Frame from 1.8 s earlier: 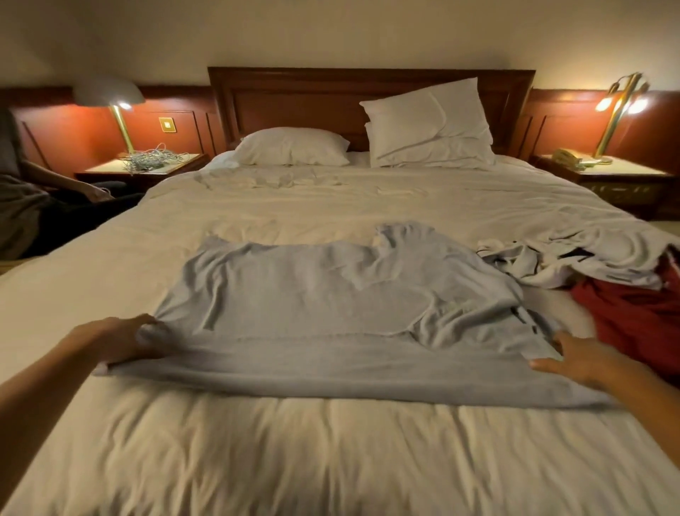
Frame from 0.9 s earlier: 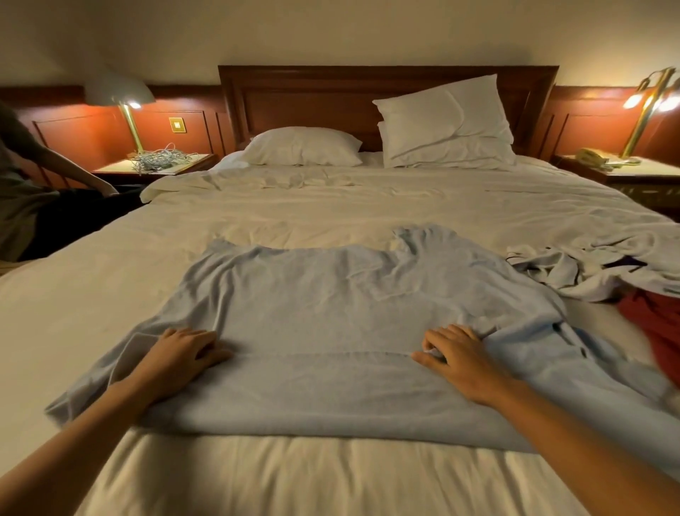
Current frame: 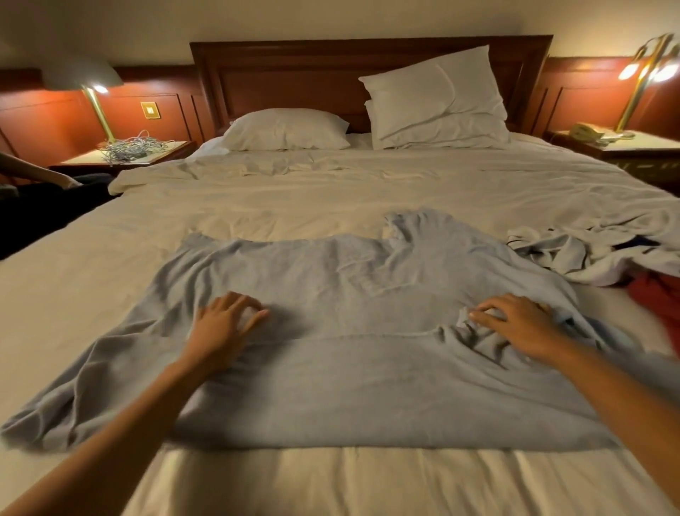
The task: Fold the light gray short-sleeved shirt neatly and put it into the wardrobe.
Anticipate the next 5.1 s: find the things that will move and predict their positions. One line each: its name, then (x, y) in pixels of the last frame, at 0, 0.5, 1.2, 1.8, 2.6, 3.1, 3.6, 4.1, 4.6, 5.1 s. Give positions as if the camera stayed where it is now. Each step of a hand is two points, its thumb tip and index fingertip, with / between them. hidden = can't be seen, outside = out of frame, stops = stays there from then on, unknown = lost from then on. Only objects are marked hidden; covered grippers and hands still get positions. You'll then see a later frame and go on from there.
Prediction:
light gray polo shirt: (335, 328) (345, 325) (372, 327) (358, 331) (376, 334) (378, 335) (369, 334) (358, 329) (348, 330) (356, 334)
left hand: (266, 311)/(261, 313) (357, 328)/(349, 305) (350, 327)/(346, 315) (456, 292)/(437, 305) (484, 353)/(454, 329) (505, 371)/(455, 330) (473, 377)/(433, 325) (212, 374)/(198, 332) (174, 352)/(140, 330) (134, 347)/(120, 338)
right hand: (472, 318)/(480, 319) (483, 285)/(487, 258) (631, 361)/(640, 356) (500, 284)/(518, 298) (573, 362)/(578, 350) (561, 354)/(570, 326) (566, 368)/(584, 347) (457, 362)/(455, 328) (575, 349)/(603, 334) (620, 341)/(598, 322)

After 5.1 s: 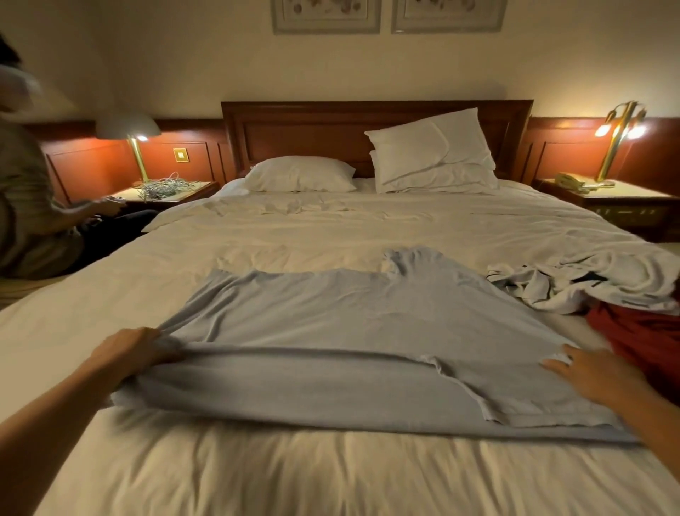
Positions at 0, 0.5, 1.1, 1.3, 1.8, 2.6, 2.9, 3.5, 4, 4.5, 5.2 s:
light gray polo shirt: (356, 343) (352, 352) (348, 354) (343, 352) (337, 339) (332, 351) (332, 366) (338, 366) (326, 372) (329, 376) (352, 389)
left hand: (183, 346)/(170, 341) (210, 369)/(196, 361) (296, 355)/(288, 332) (299, 336)/(291, 312) (299, 280)/(295, 272) (242, 319)/(231, 322) (221, 348)/(221, 344) (205, 321)/(193, 318) (182, 335)/(168, 334) (232, 340)/(233, 317) (381, 334)/(371, 332)
right hand: (566, 354)/(552, 340) (468, 370)/(474, 375) (400, 358)/(400, 336) (390, 334)/(400, 311) (368, 277)/(367, 270) (422, 316)/(449, 320) (439, 353)/(461, 354) (381, 359)/(382, 350) (365, 363)/(371, 360) (345, 343)/(357, 319) (487, 338)/(492, 331)

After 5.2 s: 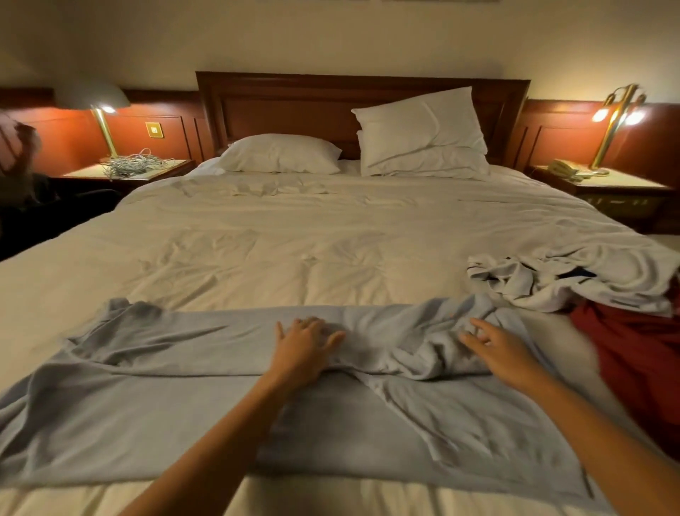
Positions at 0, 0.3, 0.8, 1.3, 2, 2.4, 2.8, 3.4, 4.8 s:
light gray polo shirt: (308, 396) (319, 383) (323, 381) (321, 378) (317, 384) (320, 385) (310, 381) (304, 379) (284, 382)
left hand: (342, 335)/(334, 332) (451, 374)/(426, 365) (433, 339)/(428, 333) (425, 354)/(414, 325) (411, 356)/(396, 322) (410, 355)/(398, 329) (413, 343)/(407, 352) (407, 333)/(417, 319) (127, 366)/(131, 332)
right hand: (462, 340)/(468, 332) (484, 380)/(489, 366) (507, 360)/(505, 344) (478, 349)/(474, 325) (485, 312)/(504, 315) (482, 323)/(489, 316) (487, 337)/(512, 353) (495, 326)/(484, 321) (301, 387)/(317, 350)

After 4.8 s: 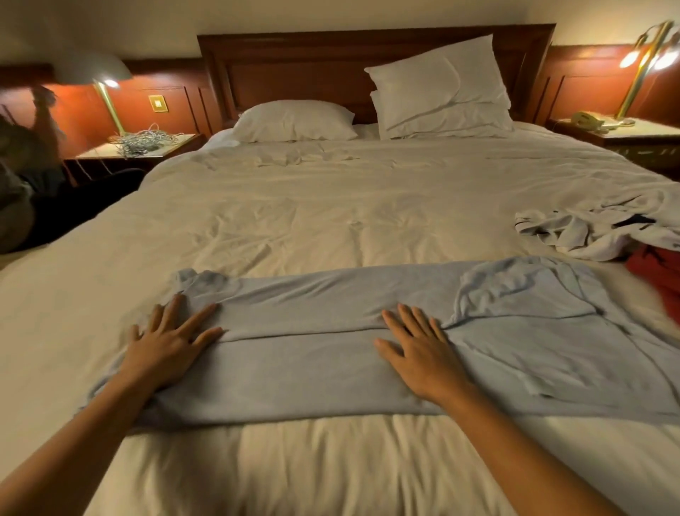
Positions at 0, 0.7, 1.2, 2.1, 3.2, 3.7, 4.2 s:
light gray polo shirt: (361, 337) (355, 340) (410, 338) (497, 337) (458, 341) (471, 333) (464, 334)
left hand: (215, 329)/(208, 300) (210, 335)/(190, 300) (275, 275)/(271, 259) (367, 344)/(353, 309) (330, 278)/(322, 275) (355, 293)/(339, 276) (364, 311)/(348, 293)
right hand: (379, 341)/(387, 307) (379, 341)/(384, 308) (424, 310)/(422, 299) (435, 365)/(446, 317) (396, 264)/(410, 265) (499, 282)/(506, 260) (565, 304)/(594, 325)

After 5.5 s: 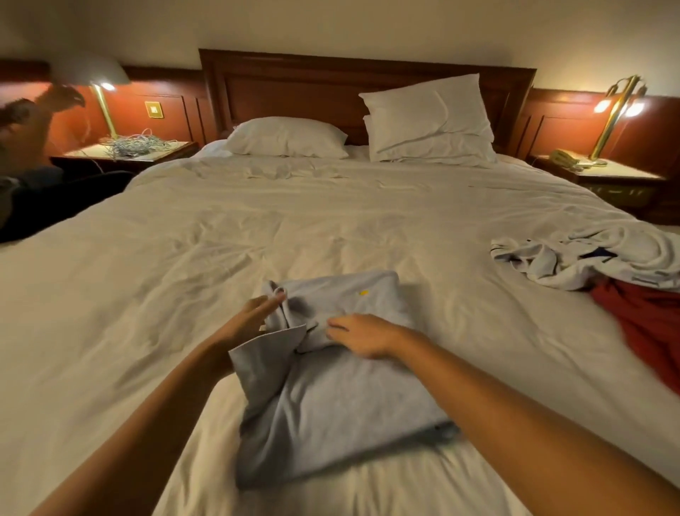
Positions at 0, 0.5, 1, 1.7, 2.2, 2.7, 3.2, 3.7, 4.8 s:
light gray polo shirt: (340, 372) (348, 375) (381, 257) (388, 335) (389, 360) (392, 363) (383, 362) (379, 360) (375, 359)
left hand: (285, 293)/(290, 303) (309, 346)/(303, 292) (347, 191)/(370, 167) (311, 348)/(293, 338) (293, 387)/(272, 368) (275, 395)/(263, 388) (338, 314)/(327, 302) (319, 261)/(314, 267) (337, 281)/(338, 283)
right hand: (329, 332)/(332, 331) (329, 305)/(347, 291) (447, 190)/(444, 194) (470, 367)/(486, 354) (497, 406)/(508, 395) (509, 414)/(537, 433) (434, 313)/(436, 304) (431, 290)/(441, 280) (407, 299)/(422, 277)

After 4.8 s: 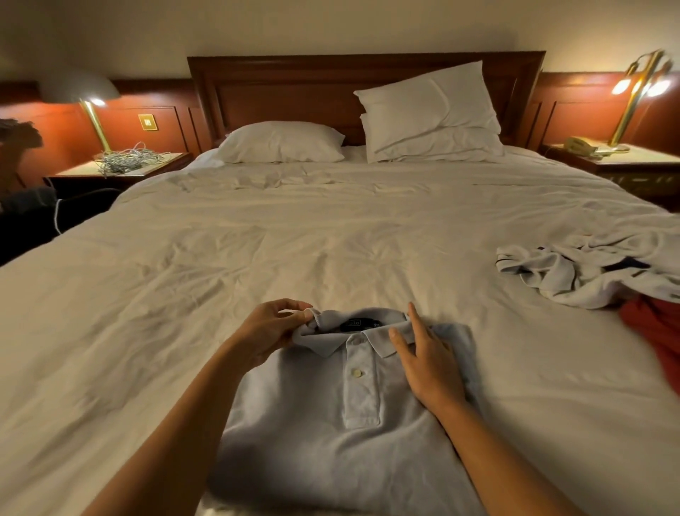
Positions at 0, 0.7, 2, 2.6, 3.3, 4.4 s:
left hand: (310, 313)/(313, 315) (314, 305)/(292, 298) (290, 323)/(280, 327) (265, 321)/(254, 309) (238, 420)/(243, 425) (300, 334)/(289, 335)
right hand: (394, 332)/(412, 302) (402, 312)/(407, 308) (414, 310)/(421, 315) (443, 338)/(450, 316) (482, 432)/(485, 422) (410, 325)/(429, 336)

